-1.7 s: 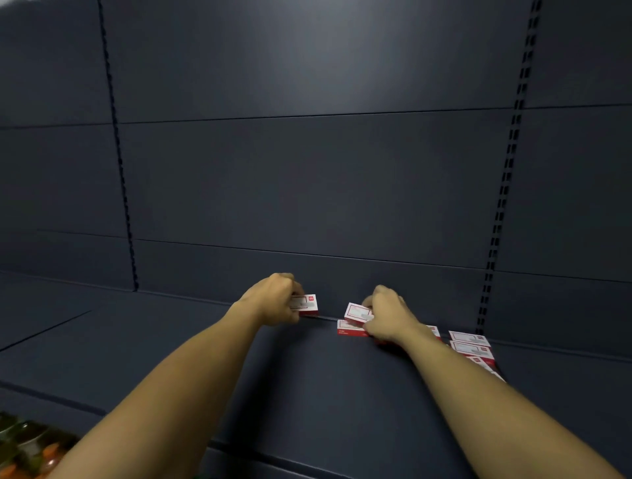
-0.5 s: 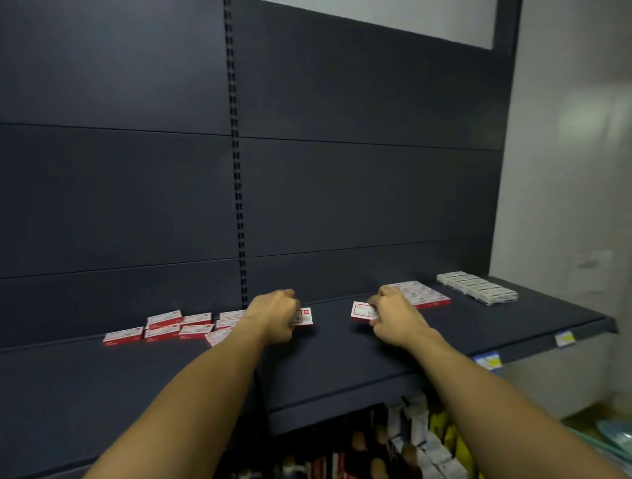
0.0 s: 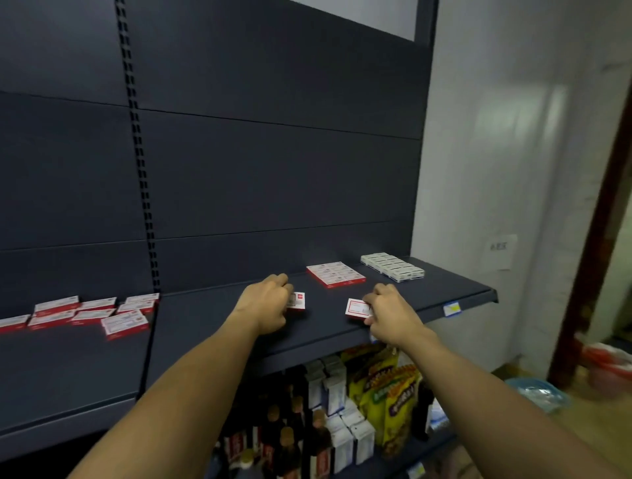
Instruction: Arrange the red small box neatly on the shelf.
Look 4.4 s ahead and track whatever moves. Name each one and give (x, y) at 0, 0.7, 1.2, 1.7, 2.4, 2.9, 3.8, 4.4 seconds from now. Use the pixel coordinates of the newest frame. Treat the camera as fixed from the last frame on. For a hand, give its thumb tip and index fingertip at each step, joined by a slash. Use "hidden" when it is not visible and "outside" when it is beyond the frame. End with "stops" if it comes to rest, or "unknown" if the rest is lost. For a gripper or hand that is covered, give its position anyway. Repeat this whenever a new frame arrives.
small red and white box: (296, 301) (356, 278) (352, 264) (350, 283) stops
small red and white box: (358, 309) (401, 284) (394, 270) (384, 275) (378, 275) (376, 277) (384, 277) (384, 277)
left hand: (283, 306)/(291, 290) (349, 283)/(350, 271) (348, 271)/(347, 257) (346, 291)/(345, 280) (348, 285)/(345, 277) (346, 286)/(344, 278) (346, 289)/(333, 271) (263, 320)/(252, 311)
right hand: (365, 318)/(363, 298) (403, 294)/(398, 276) (394, 278)/(389, 266) (380, 285)/(372, 270) (372, 284)/(362, 270) (370, 284)/(360, 271) (372, 284)/(363, 268) (321, 294)/(310, 280)

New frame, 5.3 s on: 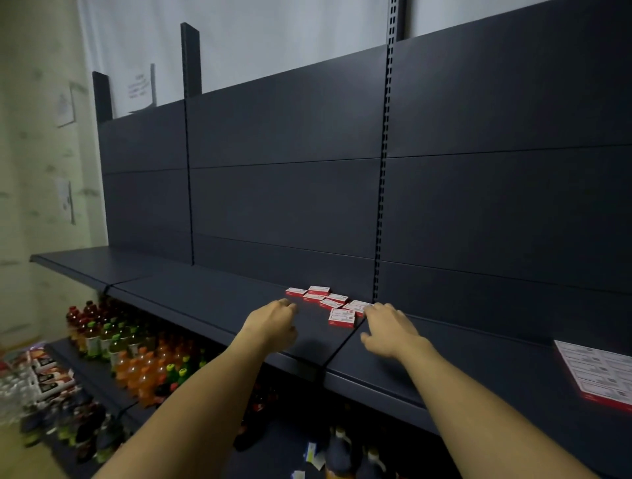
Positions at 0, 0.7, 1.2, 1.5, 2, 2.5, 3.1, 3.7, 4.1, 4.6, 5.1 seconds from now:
small red and white box: (295, 291) (295, 291) (295, 291) (295, 291) (302, 294) (306, 299) (303, 290) (305, 287) (293, 285) (306, 285) (344, 290)
small red and white box: (319, 289) (319, 289) (319, 289) (319, 289) (319, 289) (319, 289) (318, 291) (318, 291) (316, 284) (327, 288) (371, 310)
left hand: (293, 324)/(295, 307) (280, 296)/(284, 283) (278, 291)/(281, 282) (286, 288)/(286, 281) (295, 290)/(301, 285) (299, 295)/(304, 286) (295, 288)/(300, 277) (297, 284)/(302, 273) (282, 283)/(288, 272) (289, 282)/(298, 274) (324, 288)/(332, 282)
right hand: (363, 330)/(367, 314) (335, 293)/(338, 285) (326, 285)/(327, 276) (322, 285)/(325, 277) (313, 290)/(318, 283) (314, 289)/(321, 285) (312, 292)/(320, 283) (315, 292)/(319, 284) (310, 286)/(319, 277) (323, 290)/(331, 281) (365, 311)/(376, 304)

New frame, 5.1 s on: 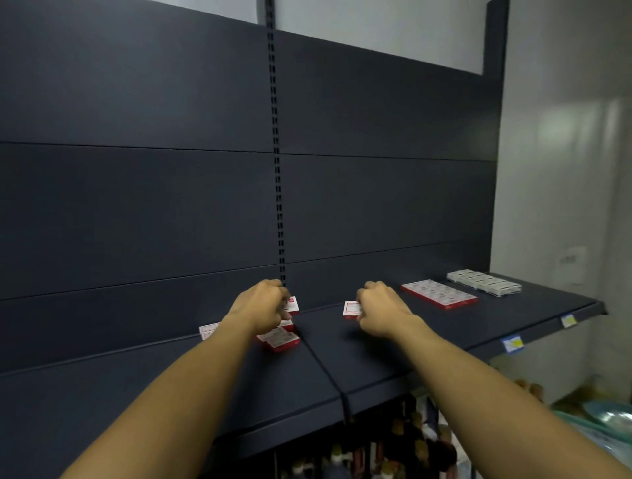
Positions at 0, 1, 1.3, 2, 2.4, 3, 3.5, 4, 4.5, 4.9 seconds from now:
small red and white box: (291, 304) (428, 307) (447, 299) (440, 276) (431, 276) (425, 282) (414, 281) stops
small red and white box: (353, 309) (495, 307) (510, 300) (496, 276) (478, 274) (448, 282) (432, 274) (431, 277) stops
left hand: (286, 309)/(286, 299) (433, 314)/(425, 297) (453, 306)/(444, 291) (443, 276)/(438, 270) (435, 276)/(430, 271) (428, 282)/(425, 275) (418, 281)/(413, 274) (418, 281)/(416, 277) (420, 280)/(415, 274) (419, 281)/(413, 272)
right hand: (363, 311)/(362, 300) (507, 311)/(504, 299) (521, 303)/(517, 293) (503, 279)/(499, 267) (484, 277)/(479, 266) (454, 285)/(446, 274) (436, 278)/(430, 267) (434, 280)/(428, 268) (433, 281)/(429, 273) (431, 282)/(427, 276)

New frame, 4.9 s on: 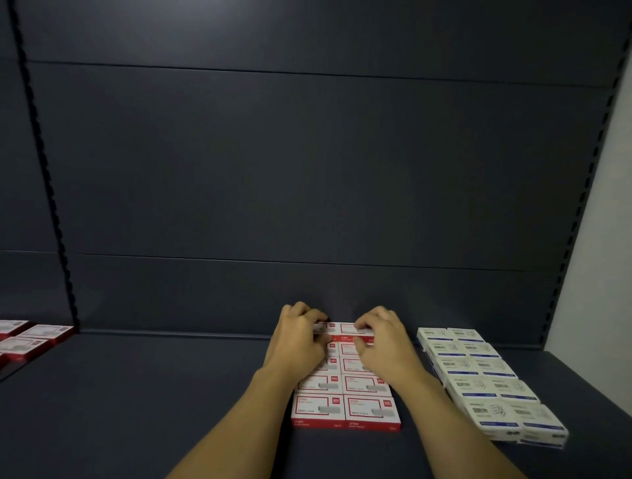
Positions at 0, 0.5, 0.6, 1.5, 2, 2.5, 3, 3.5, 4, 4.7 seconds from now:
left hand: (326, 328)/(325, 308) (263, 339)/(262, 318) (227, 355)/(231, 330) outside outside outside outside outside outside outside
right hand: (353, 335)/(353, 322) (356, 335)/(356, 308) (347, 341)/(349, 314) (103, 452)/(112, 444) outside outside outside outside outside outside

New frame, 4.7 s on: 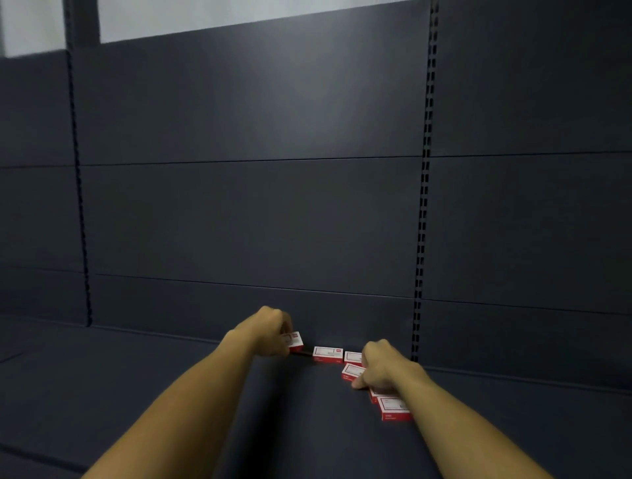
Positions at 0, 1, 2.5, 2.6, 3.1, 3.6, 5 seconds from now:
small red and white box: (292, 341) (377, 365) outside outside outside outside outside
small red and white box: (354, 372) (465, 391) outside outside outside outside outside
left hand: (284, 347)/(289, 331) (367, 370)/(371, 358) outside outside outside outside outside
right hand: (355, 385)/(369, 373) (474, 399)/(479, 385) outside outside outside outside outside

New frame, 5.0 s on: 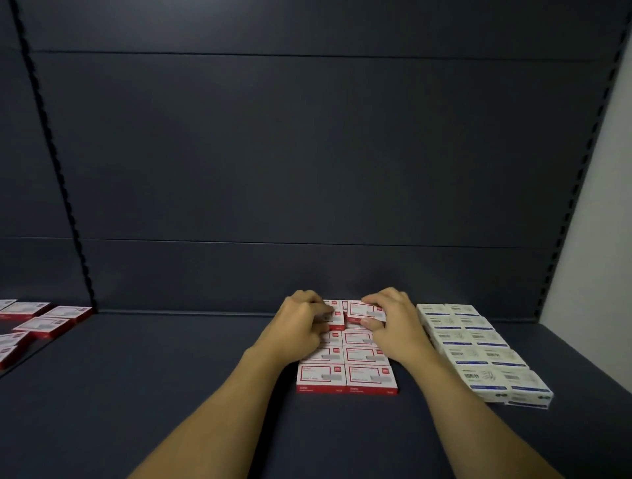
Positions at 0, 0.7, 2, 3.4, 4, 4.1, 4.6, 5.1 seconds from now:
left hand: (325, 323)/(332, 303) (325, 322)/(332, 302) (306, 315)/(310, 297) outside outside outside outside outside
right hand: (364, 317)/(362, 297) (362, 322)/(360, 299) (338, 319)/(344, 292) outside/(12, 381) outside outside (4, 310)/(13, 302) outside/(30, 296)

